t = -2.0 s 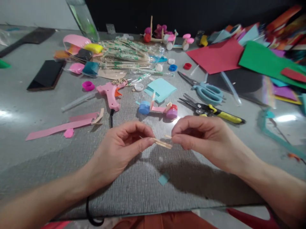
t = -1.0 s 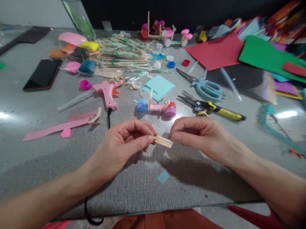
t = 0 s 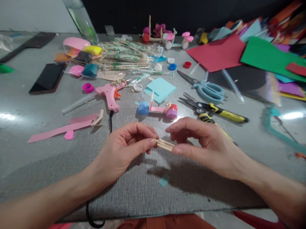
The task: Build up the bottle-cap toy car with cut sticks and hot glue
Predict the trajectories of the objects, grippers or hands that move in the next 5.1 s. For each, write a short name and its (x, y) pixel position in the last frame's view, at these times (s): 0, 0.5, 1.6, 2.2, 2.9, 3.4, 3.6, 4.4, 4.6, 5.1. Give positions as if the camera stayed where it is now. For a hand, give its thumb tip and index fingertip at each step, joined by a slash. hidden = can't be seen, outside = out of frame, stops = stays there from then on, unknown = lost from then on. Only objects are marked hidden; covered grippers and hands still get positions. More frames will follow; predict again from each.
bundle of short wooden sticks: (165, 145) (164, 145) (165, 146) (163, 145) (164, 154) (164, 147) (164, 144) (164, 144) (169, 140) (179, 110)
left hand: (158, 140)/(156, 141) (166, 151)/(163, 138) (161, 149)/(163, 145) (158, 146)/(160, 140) (157, 155)/(160, 150) (161, 149)/(162, 147) (162, 149)/(162, 142) (154, 145)/(156, 140) (152, 142)/(155, 137) (151, 141)/(153, 138)
right hand: (169, 149)/(168, 138) (169, 148)/(167, 148) (169, 150)/(167, 147) (175, 152)/(173, 147) (173, 160)/(172, 161) (169, 156)/(169, 146) (172, 144)/(171, 147) (172, 144)/(170, 146) (177, 140)/(173, 140) (187, 112)/(185, 112)

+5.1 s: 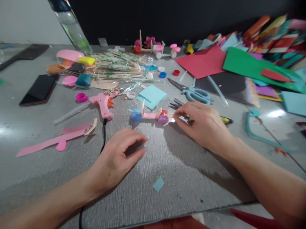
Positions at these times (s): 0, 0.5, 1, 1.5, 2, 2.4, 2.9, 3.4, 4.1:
bundle of short wooden sticks: (169, 116) (166, 114) (166, 113) (165, 114) (154, 137) (151, 146) (150, 148) (153, 152) (156, 151)
left hand: (144, 147)/(146, 144) (145, 147)/(147, 145) (144, 147)/(147, 145) (144, 147)/(147, 145) (146, 145)/(146, 139) (153, 150)/(152, 146) (154, 156)/(152, 147) (146, 147)/(146, 151) (148, 147)/(147, 153)
right hand: (177, 117)/(176, 118) (171, 116)/(170, 115) (171, 114)/(170, 115) (171, 115)/(169, 114) (162, 141)/(158, 138) (155, 150)/(152, 145) (158, 150)/(158, 155) (159, 150)/(160, 157) (160, 148)/(159, 149)

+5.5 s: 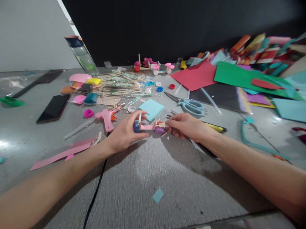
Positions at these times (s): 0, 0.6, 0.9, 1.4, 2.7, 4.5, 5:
bundle of short wooden sticks: (162, 125) (162, 125) (162, 127) (163, 127) (165, 123) (63, 145) (94, 145)
pink toy car with blue, red and purple bottle-cap wheels: (149, 127) (149, 129) (149, 129) (148, 130) (146, 131) (146, 131) (113, 126)
left hand: (150, 135)/(147, 114) (145, 132)/(149, 122) (146, 133)/(149, 122) (151, 136)/(147, 118) (127, 114)/(125, 109) (78, 150)/(72, 154) (117, 139)/(108, 133)
right hand: (165, 123)/(169, 130) (164, 123)/(169, 130) (163, 125)/(169, 131) (163, 121)/(170, 132) (168, 122)/(178, 130) (139, 118)/(142, 119) (116, 111)/(116, 111)

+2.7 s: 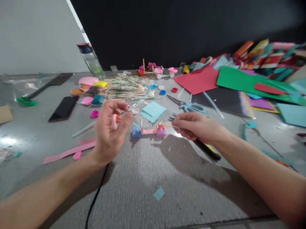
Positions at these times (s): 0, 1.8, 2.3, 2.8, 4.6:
bundle of short wooden sticks: (167, 124) (75, 141) (101, 142) (123, 143) (40, 107)
pink toy car with blue, red and purple bottle-cap wheels: (149, 131) (149, 131) (119, 126) (138, 137) (155, 133)
pink hot glue gun: (115, 120) (115, 120) (115, 120) (115, 120) (106, 118)
left hand: (132, 115)/(130, 110) (87, 146)/(82, 149) (122, 138)/(113, 132) (134, 151)/(129, 147) (53, 111)/(55, 111)
right hand: (170, 124)/(179, 131) (142, 119)/(145, 120) (121, 112)/(121, 112) (133, 122)/(137, 124) (102, 124)/(103, 118)

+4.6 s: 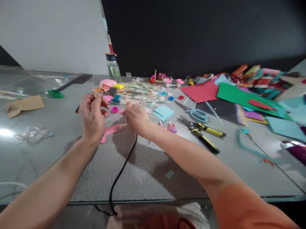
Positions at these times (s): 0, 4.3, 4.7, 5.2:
bundle of short wooden sticks: (97, 95) (150, 131) (146, 122) (94, 130)
pink hot glue gun: (125, 113) (214, 128) (211, 118) (122, 111)
left hand: (102, 98)/(104, 99) (150, 131)/(153, 132) (147, 123)/(150, 122) (101, 137)/(95, 133)
right hand: (127, 115)/(127, 111) (218, 125)/(205, 131) (214, 114)/(202, 123) (118, 112)/(121, 106)

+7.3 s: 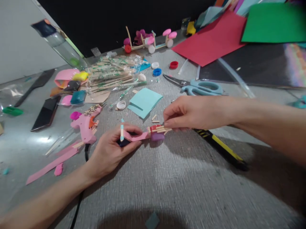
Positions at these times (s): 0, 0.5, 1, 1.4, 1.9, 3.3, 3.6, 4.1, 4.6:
bundle of short wooden sticks: (163, 129) (160, 131) (159, 131) (159, 130) (157, 132) (154, 135) (154, 136) stops
pink toy car with blue, red and purple bottle-cap wheels: (141, 136) (141, 137) (142, 137) (143, 135) (145, 135) (145, 138) (150, 137) stops
left hand: (142, 141)/(142, 139) (142, 140)/(142, 139) (142, 141)/(142, 140) (142, 141)/(142, 141) (143, 142)/(141, 142) (144, 140)/(140, 124) (150, 144)/(149, 133) (149, 141)/(151, 135) (150, 146)/(148, 129)
right hand: (165, 127)/(178, 134) (162, 130)/(177, 135) (162, 129)/(176, 134) (163, 125)/(178, 134) (165, 131)/(167, 135) (166, 132)/(167, 139) (166, 133)/(167, 139) (168, 133)/(167, 141) (163, 136)/(167, 136)

